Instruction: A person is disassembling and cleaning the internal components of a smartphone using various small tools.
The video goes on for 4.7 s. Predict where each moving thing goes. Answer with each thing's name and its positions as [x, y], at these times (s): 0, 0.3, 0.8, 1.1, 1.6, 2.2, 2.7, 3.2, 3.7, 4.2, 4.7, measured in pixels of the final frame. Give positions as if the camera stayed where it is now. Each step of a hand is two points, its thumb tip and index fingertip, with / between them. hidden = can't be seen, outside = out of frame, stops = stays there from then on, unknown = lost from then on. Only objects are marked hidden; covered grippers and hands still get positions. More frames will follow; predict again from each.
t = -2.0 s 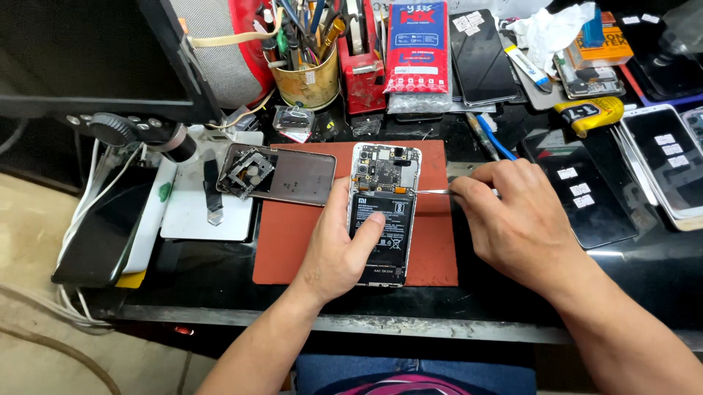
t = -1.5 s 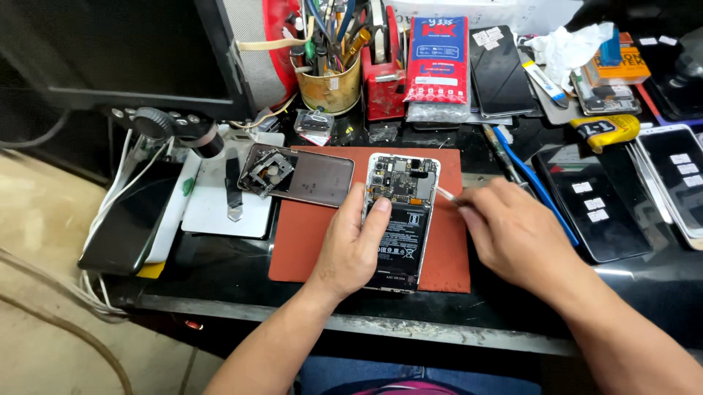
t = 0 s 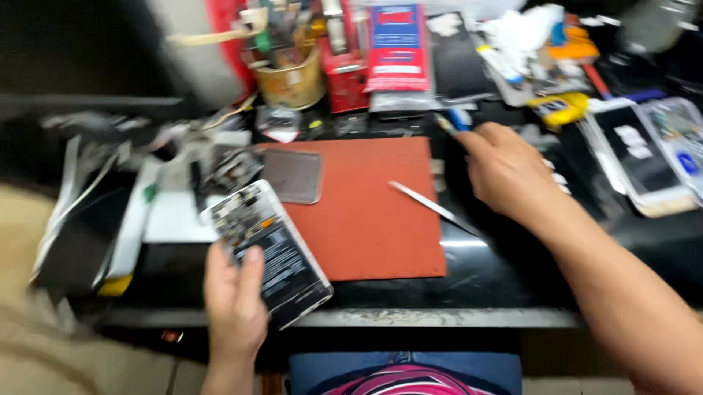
opened smartphone with exposed battery: [267, 252] [229, 268] [220, 273] [217, 275] [216, 270] [285, 221] [343, 183] stops
small precision screwdriver: [450, 127] [450, 158] [435, 158] [413, 139] [240, 195] [361, 171] [406, 194] [393, 196] [396, 205] [412, 183] [392, 159]
left hand: [252, 252]/[246, 222] [203, 275]/[198, 243] [195, 282]/[181, 243] [194, 283]/[183, 242] [193, 276]/[191, 241] [277, 210]/[253, 176] [356, 184]/[357, 173] [351, 184]/[352, 179] [346, 179]/[352, 178] [342, 188]/[356, 164] [347, 193]/[347, 153]
right hand: [474, 159]/[457, 137] [479, 179]/[464, 140] [451, 166]/[433, 147] [442, 162]/[421, 135] [260, 197]/[259, 190] [377, 184]/[367, 159] [400, 192]/[394, 176] [395, 197]/[389, 183] [395, 203]/[387, 192] [418, 187]/[418, 181] [405, 163]/[400, 158]

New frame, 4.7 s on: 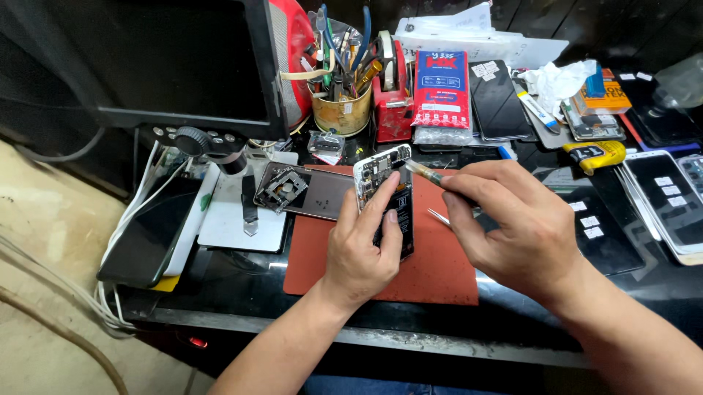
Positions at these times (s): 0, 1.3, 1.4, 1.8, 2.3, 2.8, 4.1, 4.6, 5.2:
opened smartphone with exposed battery: [387, 205] [387, 202] [388, 202] [393, 204] [390, 214] [390, 220] [432, 310] [428, 306] [427, 304]
small precision screwdriver: [445, 183] [435, 175] [438, 181] [434, 178] [451, 158] [423, 169] [325, 207] [325, 193] [279, 182]
left hand: [389, 212]/[394, 176] [389, 215]/[397, 180] [391, 216]/[399, 181] [392, 217]/[402, 184] [393, 220]/[396, 182] [394, 221]/[396, 184] [433, 316]/[451, 318] [431, 309]/[446, 313] [426, 310]/[441, 314]
right hand: [450, 188]/[446, 183] [445, 179]/[437, 148] [446, 188]/[424, 156] [444, 187]/[436, 163] [460, 190]/[419, 158] [428, 191]/[403, 163] [342, 211]/[319, 203] [339, 203]/[322, 187] [296, 202]/[260, 174]

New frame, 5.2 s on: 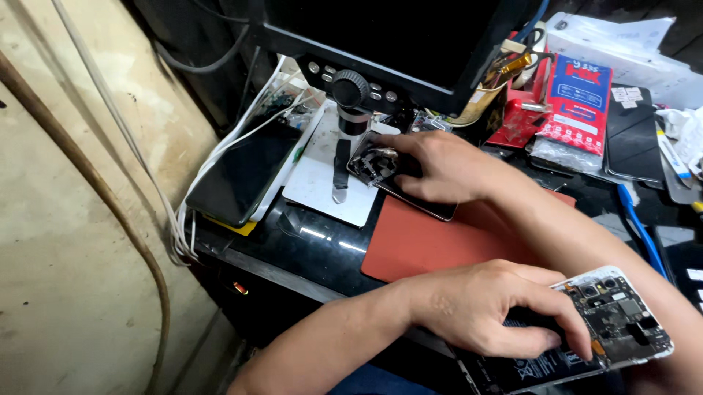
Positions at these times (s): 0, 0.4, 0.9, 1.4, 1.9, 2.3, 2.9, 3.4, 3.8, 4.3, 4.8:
opened smartphone with exposed battery: [565, 335] [564, 335] [554, 333] [564, 319] [529, 260] [553, 275] [549, 278] [535, 285] [534, 302] [542, 297] [530, 277]
small precision screwdriver: [391, 154] [399, 151] [456, 153] [541, 189] [660, 214] [625, 256] [634, 261] [641, 252] [620, 254] [630, 253] [609, 241]
black motherboard cover plate: [375, 165] [376, 163] [428, 166] [509, 190] [602, 202] [557, 236] [553, 237] [536, 247] [534, 263] [541, 258] [526, 235]
left hand: [559, 340]/[585, 352] [559, 341]/[587, 353] [550, 338]/[583, 352] [556, 324]/[592, 225] [541, 254]/[536, 195] [552, 257]/[566, 211] [549, 234]/[558, 212] [548, 245]/[547, 232] [551, 253]/[537, 252] [563, 253]/[553, 250] [546, 228]/[537, 222]
right hand: [405, 179]/[371, 139] [396, 186]/[379, 134] [439, 187]/[444, 155] [517, 221]/[527, 186] [611, 233]/[633, 189] [577, 263]/[607, 218] [605, 254]/[607, 220] [596, 249]/[582, 245] [575, 258]/[565, 262] [580, 253]/[568, 257] [571, 241]/[559, 239]

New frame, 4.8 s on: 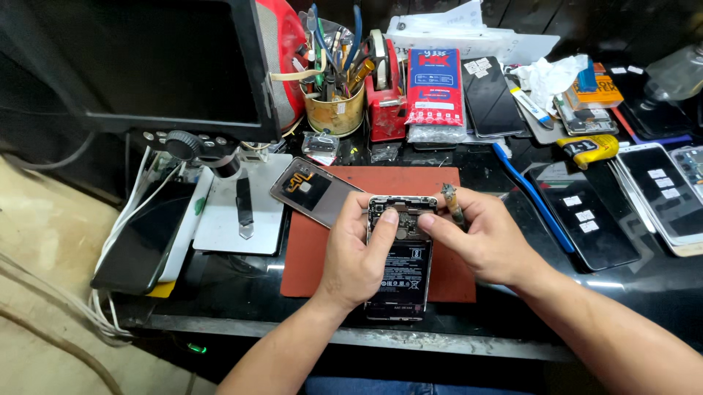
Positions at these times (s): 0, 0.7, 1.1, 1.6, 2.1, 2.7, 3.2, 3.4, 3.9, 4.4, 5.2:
opened smartphone with exposed battery: [399, 258] [380, 246] [382, 252] [383, 261] [384, 261] [386, 258] [377, 235] [378, 226] [392, 220] [396, 216] [398, 253]
small precision screwdriver: [454, 205] [451, 197] [437, 210] [430, 221] [433, 226] [434, 226] [441, 206] [450, 205] [445, 217] [459, 210] [446, 217]
black motherboard cover plate: [402, 219] [377, 210] [386, 213] [388, 222] [385, 218] [385, 218] [377, 202] [382, 196] [393, 197] [399, 194] [404, 212]
left hand: [390, 213]/[390, 208] [372, 201]/[346, 182] [370, 203]/[382, 196] [380, 206]/[383, 200] [372, 202]/[382, 201] [366, 208]/[383, 202] [363, 204]/[352, 165] [368, 202]/[357, 166] [379, 204]/[372, 168] [387, 200]/[378, 165] [394, 205]/[400, 202]
right hand: [425, 216]/[418, 216] [453, 212]/[436, 172] [442, 217]/[435, 202] [428, 222]/[421, 211] [431, 224]/[422, 216] [431, 224]/[421, 216] [457, 214]/[450, 208] [463, 213]/[455, 203] [451, 223]/[446, 209] [462, 215]/[455, 195] [453, 224]/[447, 211]

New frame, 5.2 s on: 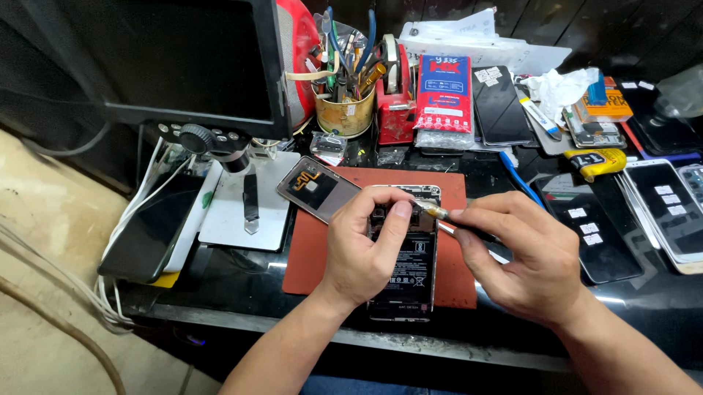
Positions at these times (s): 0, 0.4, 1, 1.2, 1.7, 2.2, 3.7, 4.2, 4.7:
opened smartphone with exposed battery: [405, 253] [406, 253] [405, 253] [404, 250] [405, 236] [410, 232] [401, 239] stops
small precision screwdriver: [455, 221] [455, 225] [453, 224] [456, 223] [472, 210] [470, 202] [461, 200] [450, 193] [451, 194]
left hand: [404, 206]/[409, 203] [399, 206]/[408, 206] [400, 205]/[408, 209] [393, 208]/[410, 203] [389, 210]/[397, 199] [397, 215]/[405, 203] [389, 218]/[390, 199] [389, 215]/[387, 196] [389, 215]/[386, 193]
right hand: [461, 227]/[456, 215] [461, 231]/[455, 217] [466, 232]/[458, 219] [467, 230]/[463, 217] [479, 216]/[479, 205] [491, 208]/[487, 178] [467, 213]/[446, 173] [462, 201]/[452, 178] [459, 201]/[451, 176]

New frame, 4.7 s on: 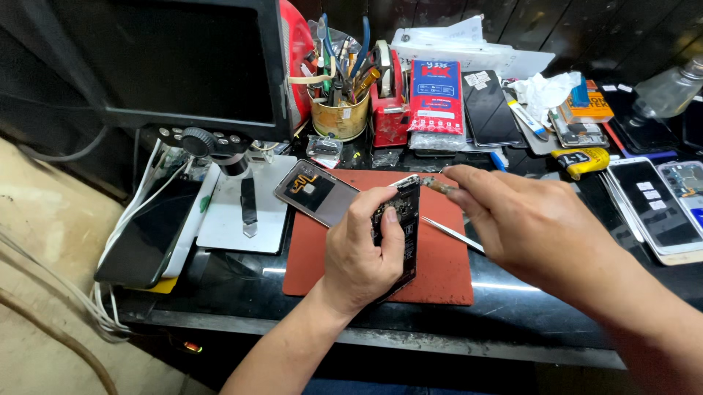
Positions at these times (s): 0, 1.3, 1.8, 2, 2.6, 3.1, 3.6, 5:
opened smartphone with exposed battery: [400, 236] [415, 187] [415, 205] [420, 207] [419, 208] [420, 207] [419, 204] [423, 201]
silver tweezers: [455, 235] [483, 207] [473, 195] stops
small precision screwdriver: [448, 191] [510, 205] [466, 212] [467, 215] [462, 215] [463, 214] [459, 206] [459, 205]
black motherboard cover plate: [404, 202] [414, 144] [411, 163] [417, 165] [416, 165] [417, 165] [422, 168] [428, 171]
left hand: [389, 212]/[386, 191] [419, 181]/[402, 136] [417, 193]/[422, 188] [423, 197]/[427, 194] [417, 192]/[424, 194] [421, 193]/[427, 191] [415, 202]/[381, 147] [419, 207]/[390, 155]
right hand: [456, 197]/[448, 173] [499, 218]/[504, 205] [464, 217]/[458, 201] [465, 220]/[458, 203] [466, 219]/[457, 207] [463, 218]/[456, 207] [468, 217]/[464, 212] [471, 218]/[464, 212]

